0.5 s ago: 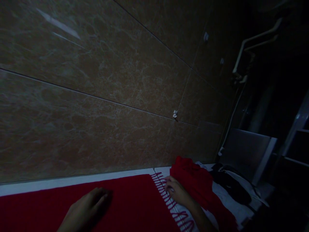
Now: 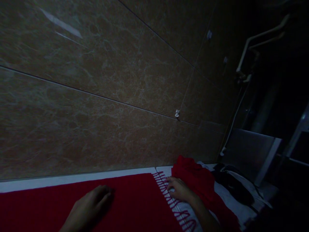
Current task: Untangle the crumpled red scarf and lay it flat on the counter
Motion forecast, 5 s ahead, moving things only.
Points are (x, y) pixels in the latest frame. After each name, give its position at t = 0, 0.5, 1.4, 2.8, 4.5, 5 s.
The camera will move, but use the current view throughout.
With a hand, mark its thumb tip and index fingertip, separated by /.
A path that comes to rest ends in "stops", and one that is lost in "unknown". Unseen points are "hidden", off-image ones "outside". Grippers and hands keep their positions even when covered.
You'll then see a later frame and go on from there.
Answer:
red fringed scarf: (117, 205) (117, 207) (115, 209) (115, 211) (118, 216) (125, 215)
right hand: (172, 193)/(166, 194) (173, 186)/(170, 185) (180, 194)/(171, 195) (194, 213)/(184, 211) outside (204, 227)/(194, 220)

